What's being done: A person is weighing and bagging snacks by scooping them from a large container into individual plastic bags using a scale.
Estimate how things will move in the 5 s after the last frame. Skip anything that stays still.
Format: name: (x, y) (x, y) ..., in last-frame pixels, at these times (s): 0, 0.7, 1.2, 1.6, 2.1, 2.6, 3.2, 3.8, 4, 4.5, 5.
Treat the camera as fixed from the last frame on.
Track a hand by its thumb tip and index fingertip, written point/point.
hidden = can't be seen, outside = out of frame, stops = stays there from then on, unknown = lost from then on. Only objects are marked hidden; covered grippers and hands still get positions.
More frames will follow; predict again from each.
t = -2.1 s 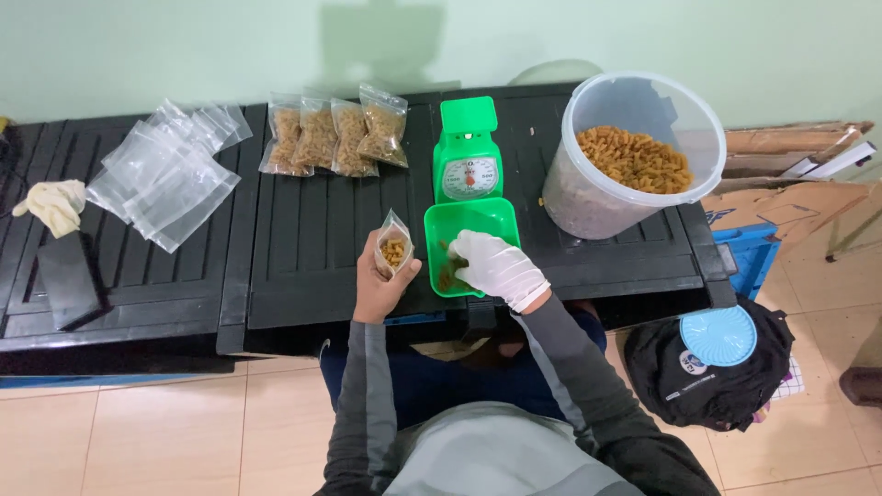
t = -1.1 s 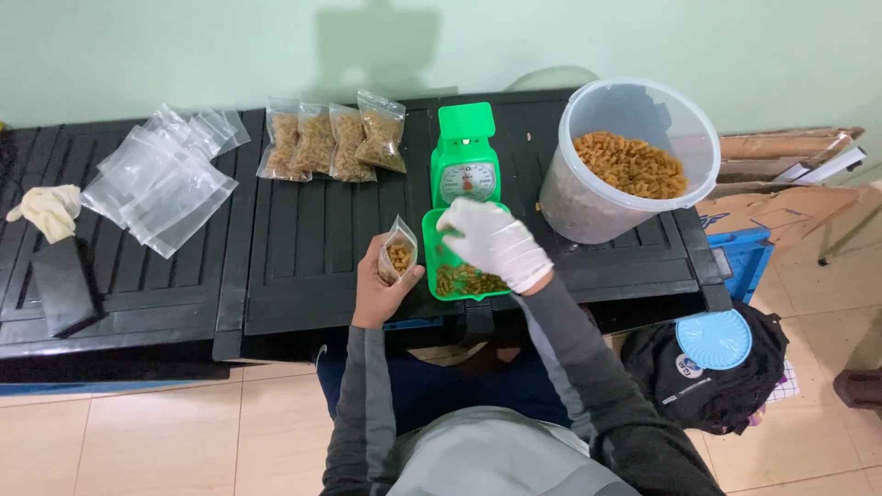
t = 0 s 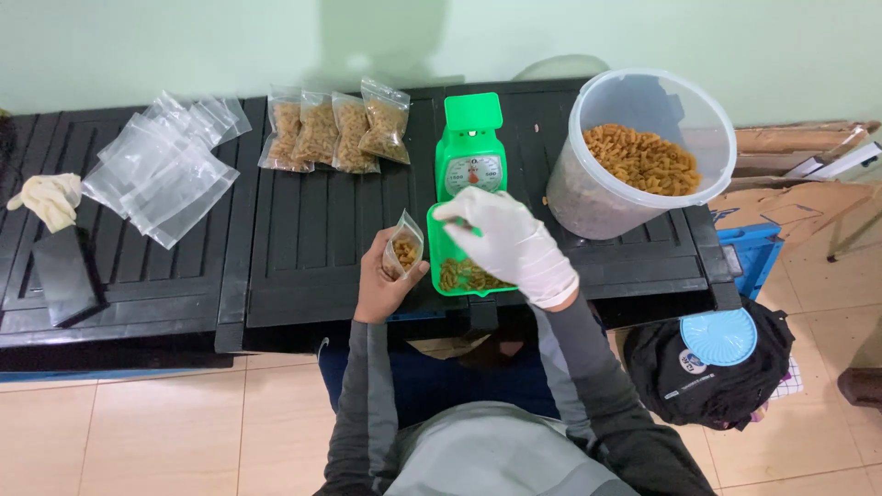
right hand: (446, 227)/(438, 224) (476, 261)/(471, 243) (413, 244)/(411, 227) (487, 266)/(488, 252) (483, 265)/(481, 249) (415, 242)/(410, 216) (466, 270)/(464, 253) (463, 250)/(465, 242) (439, 238)/(436, 231) (476, 242)/(479, 231) (441, 233)/(442, 223)

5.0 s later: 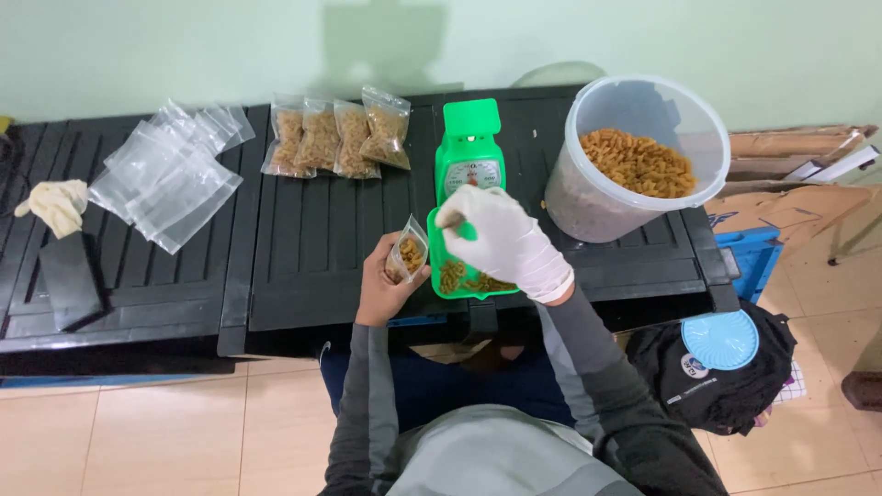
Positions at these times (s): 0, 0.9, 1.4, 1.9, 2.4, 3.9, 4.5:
right hand: (441, 236)/(442, 226) (493, 268)/(491, 254) (429, 243)/(432, 236) (470, 273)/(455, 250) (473, 261)/(474, 246) (461, 235)/(458, 232) (459, 259)/(457, 248)

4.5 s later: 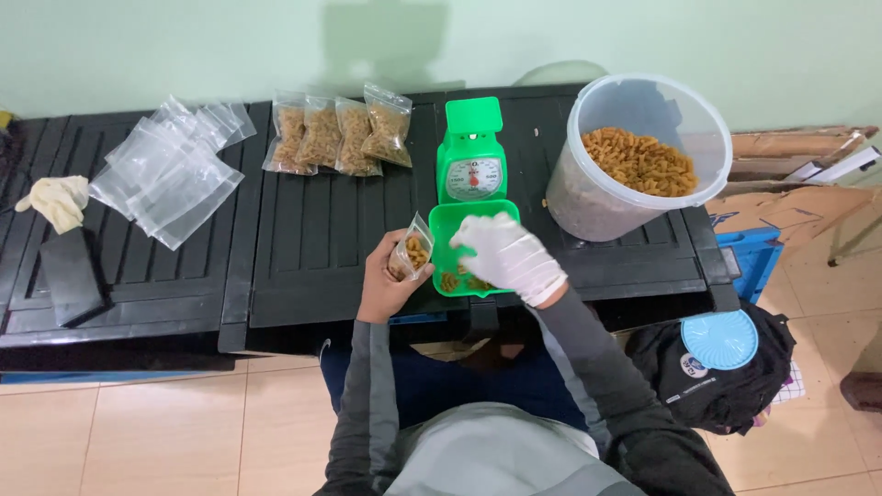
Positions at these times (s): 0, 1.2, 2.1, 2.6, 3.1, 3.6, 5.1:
right hand: (461, 257)/(459, 247) (492, 272)/(494, 243) (473, 248)/(474, 241) (435, 238)/(426, 230) (471, 272)/(471, 255) (457, 240)/(454, 230) (435, 237)/(429, 233)

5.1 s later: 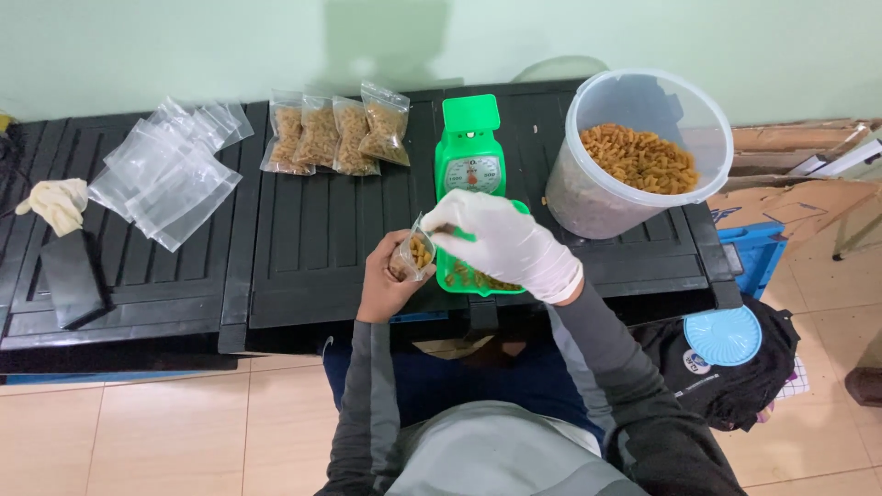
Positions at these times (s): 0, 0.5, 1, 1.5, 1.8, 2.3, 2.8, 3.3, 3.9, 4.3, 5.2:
left hand: (435, 268)/(418, 237) (436, 269)/(418, 237) (438, 271)/(419, 238) (440, 273)/(422, 240) (437, 271)/(420, 242) (417, 282)/(410, 234) (419, 282)/(413, 238) (426, 284)/(419, 241) (424, 283)/(416, 240) (422, 282)/(416, 240) (430, 286)/(420, 242)
right hand: (431, 236)/(426, 233) (519, 236)/(530, 216) (494, 280)/(492, 270) (500, 262)/(494, 256) (449, 244)/(447, 238) (489, 261)/(481, 247) (487, 267)/(483, 255) (432, 243)/(429, 234) (464, 277)/(465, 262) (473, 271)/(474, 262) (500, 281)/(495, 256)

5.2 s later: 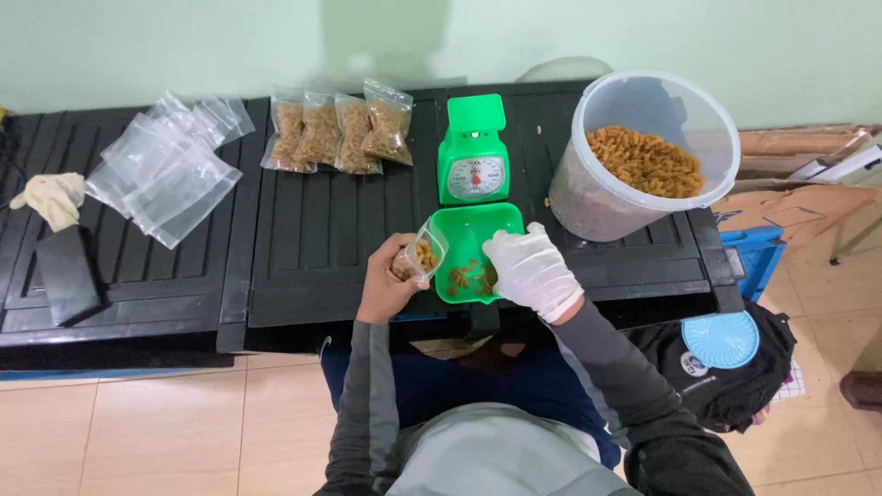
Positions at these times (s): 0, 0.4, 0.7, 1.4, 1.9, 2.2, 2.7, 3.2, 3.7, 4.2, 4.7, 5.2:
right hand: (503, 283)/(497, 258) (503, 274)/(500, 258) (481, 264)/(489, 249) (478, 250)/(477, 234) (489, 281)/(488, 266) (481, 268)/(485, 260) (437, 246)/(437, 245) (492, 287)/(487, 265) (470, 250)/(469, 235) (496, 253)/(492, 240) (492, 272)/(489, 255) (476, 236)/(478, 229)

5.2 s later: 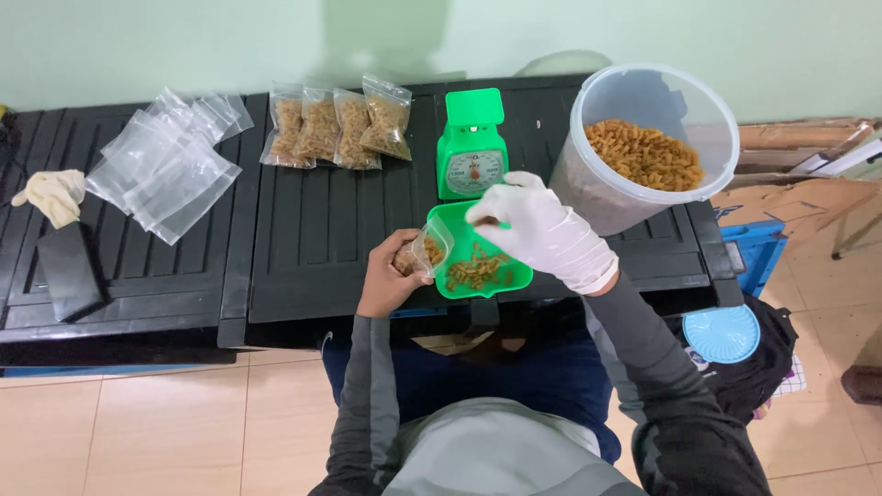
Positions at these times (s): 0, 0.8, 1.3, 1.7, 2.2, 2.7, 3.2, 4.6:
open clear zip bag of snacks: (423, 252) (423, 252) (416, 248) (408, 258) (376, 242) (392, 242) (408, 250) (407, 249)
left hand: (438, 284)/(423, 236) (436, 283)/(424, 236) (424, 281)/(419, 237) (422, 287)/(419, 228) (384, 277)/(386, 226) (400, 271)/(392, 225) (420, 283)/(408, 229) (422, 279)/(412, 229)
right hand: (474, 232)/(476, 224) (485, 280)/(484, 253) (481, 255)/(484, 249) (410, 244)/(416, 238) (482, 273)/(473, 246) (477, 270)/(477, 255) (453, 230)/(448, 226) (467, 241)/(460, 235)

